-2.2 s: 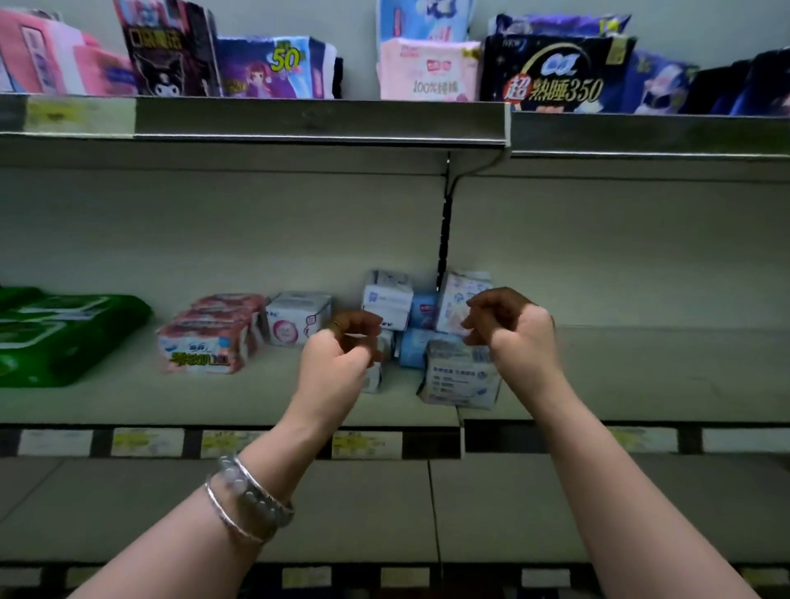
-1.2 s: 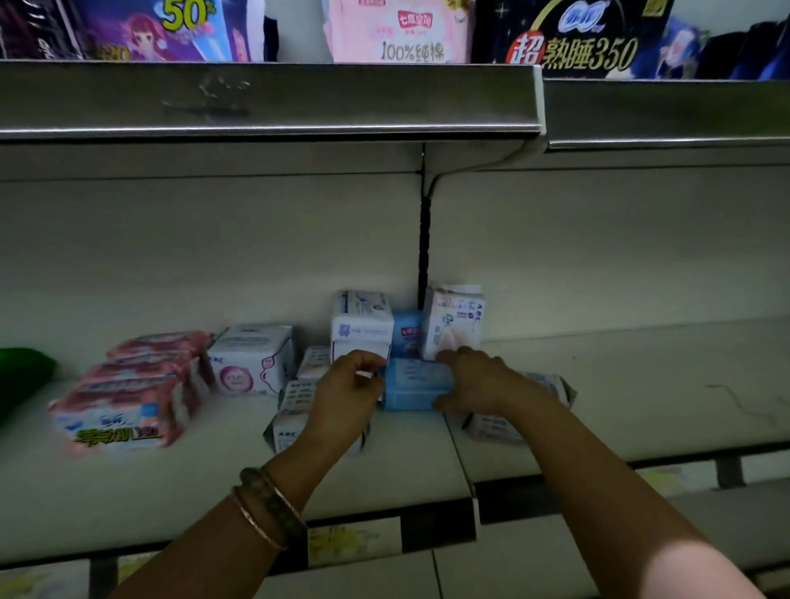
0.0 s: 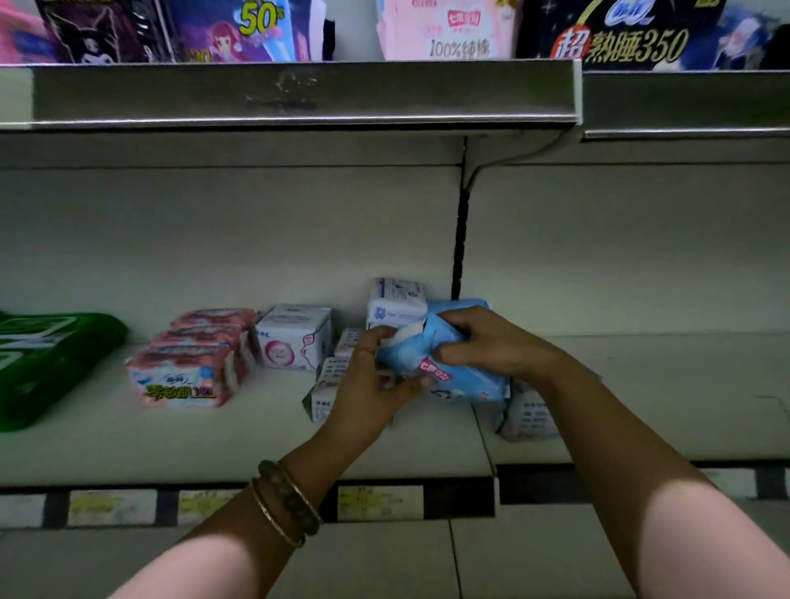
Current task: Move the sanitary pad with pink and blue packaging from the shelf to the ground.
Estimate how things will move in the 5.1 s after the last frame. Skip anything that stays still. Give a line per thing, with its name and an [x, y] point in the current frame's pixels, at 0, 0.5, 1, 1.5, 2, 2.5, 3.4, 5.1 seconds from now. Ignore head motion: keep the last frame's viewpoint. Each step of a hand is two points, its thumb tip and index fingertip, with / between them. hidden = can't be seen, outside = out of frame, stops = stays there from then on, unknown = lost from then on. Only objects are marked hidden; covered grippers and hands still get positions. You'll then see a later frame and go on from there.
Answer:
blue and pink sanitary pad pack: [444, 363] [431, 410] [408, 458] outside outside outside outside outside
left hand: [427, 381]/[400, 328] [407, 413]/[391, 381] [371, 453]/[364, 429] outside outside outside outside outside
right hand: [428, 359]/[424, 351] [418, 377]/[414, 363] [431, 408]/[434, 406] outside outside outside outside outside

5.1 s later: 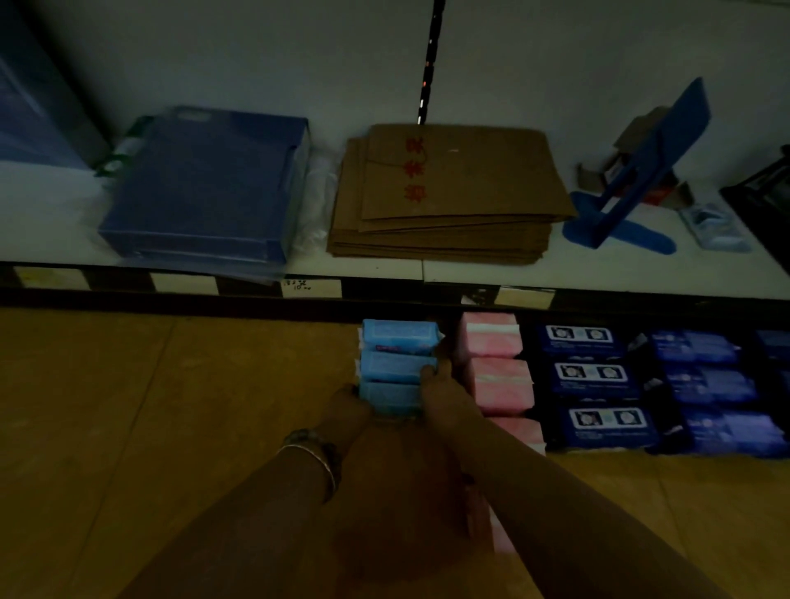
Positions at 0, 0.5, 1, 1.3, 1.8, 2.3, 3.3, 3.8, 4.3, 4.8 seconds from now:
left hand: [373, 407]/[367, 393] [361, 391]/[342, 365] [406, 346]/[405, 324] [414, 344]/[418, 316] unknown
right hand: [414, 377]/[418, 355] [430, 373]/[434, 345] [453, 312]/[446, 313] [542, 295]/[536, 286] unknown

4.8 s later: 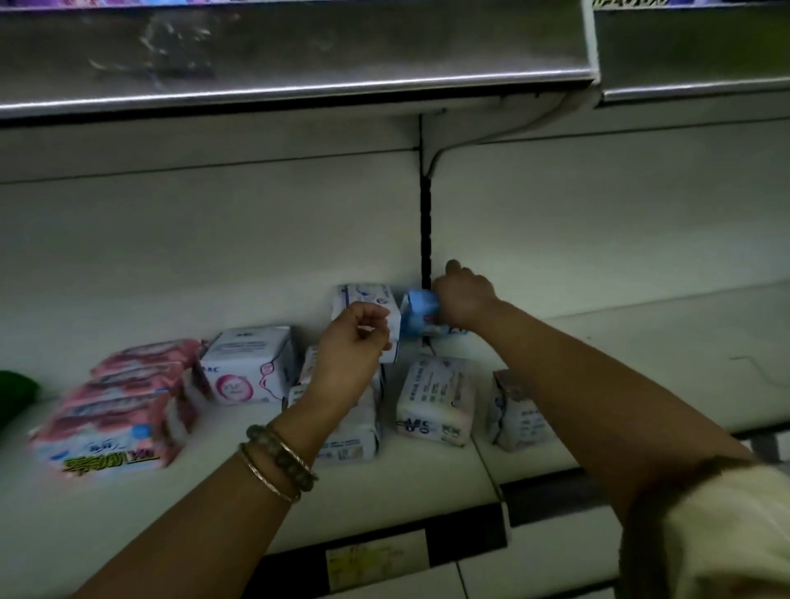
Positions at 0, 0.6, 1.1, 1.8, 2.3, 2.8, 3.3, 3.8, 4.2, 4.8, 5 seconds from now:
blue and pink sanitary pad pack: [432, 314] [522, 376] outside hidden hidden outside outside outside outside stops
left hand: [381, 327]/[386, 314] [500, 390]/[449, 344] outside/[510, 567] unknown
right hand: [423, 314]/[436, 284] [503, 362]/[495, 340] [621, 520]/[585, 499] outside unknown

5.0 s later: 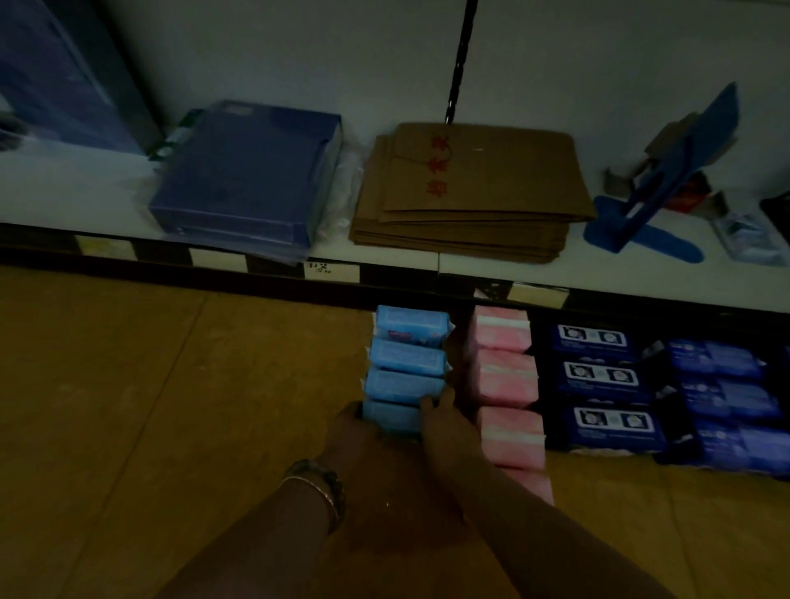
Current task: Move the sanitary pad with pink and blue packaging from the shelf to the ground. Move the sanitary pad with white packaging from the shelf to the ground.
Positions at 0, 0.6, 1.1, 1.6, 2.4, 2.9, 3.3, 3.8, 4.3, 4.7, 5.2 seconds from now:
left hand: [388, 430]/[381, 411] [383, 426]/[356, 397] [390, 373]/[382, 348] [416, 367]/[429, 330] unknown
right hand: [422, 415]/[427, 388] [423, 416]/[433, 380] [432, 363]/[445, 334] [537, 278]/[527, 275] unknown

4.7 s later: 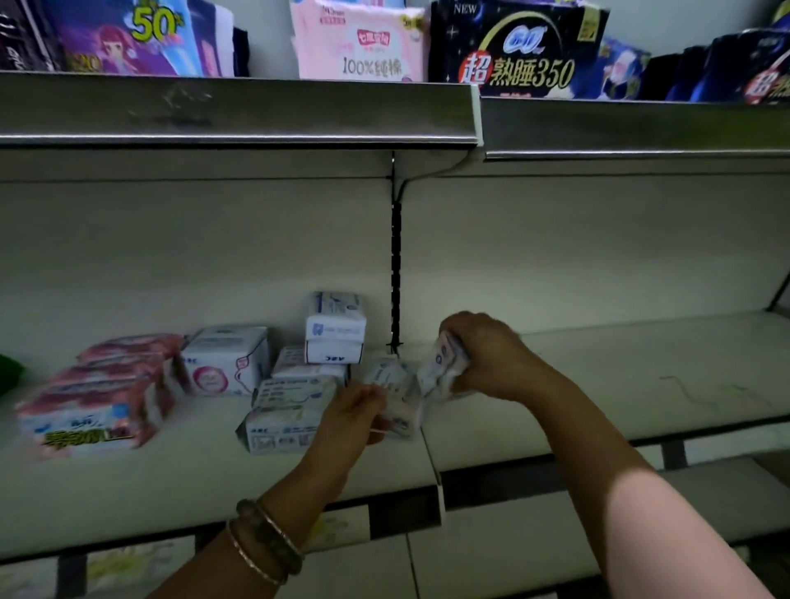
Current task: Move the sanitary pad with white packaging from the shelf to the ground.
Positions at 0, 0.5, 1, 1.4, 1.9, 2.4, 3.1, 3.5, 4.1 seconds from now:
white ABC sanitary pad pack: [449, 366] [466, 417] [522, 490] outside hidden hidden outside outside outside
left hand: [382, 391]/[390, 398] [422, 400]/[459, 392] [484, 476]/[471, 457] outside/[346, 574] unknown
right hand: [449, 381]/[446, 347] [494, 473]/[461, 359] [573, 459]/[545, 454] [506, 596]/[462, 512] unknown

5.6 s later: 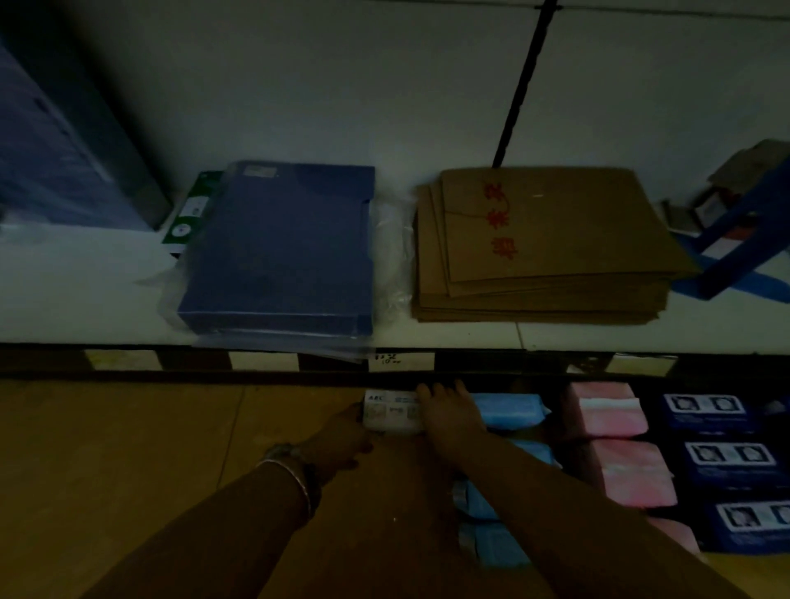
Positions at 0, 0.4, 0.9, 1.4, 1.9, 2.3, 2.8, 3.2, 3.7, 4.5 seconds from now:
left hand: [370, 445]/[374, 410] [372, 440]/[373, 407] [368, 415]/[356, 386] [384, 423]/[404, 402] unknown
right hand: [424, 422]/[418, 380] [426, 421]/[419, 381] [436, 383]/[431, 351] [528, 346]/[514, 336] unknown

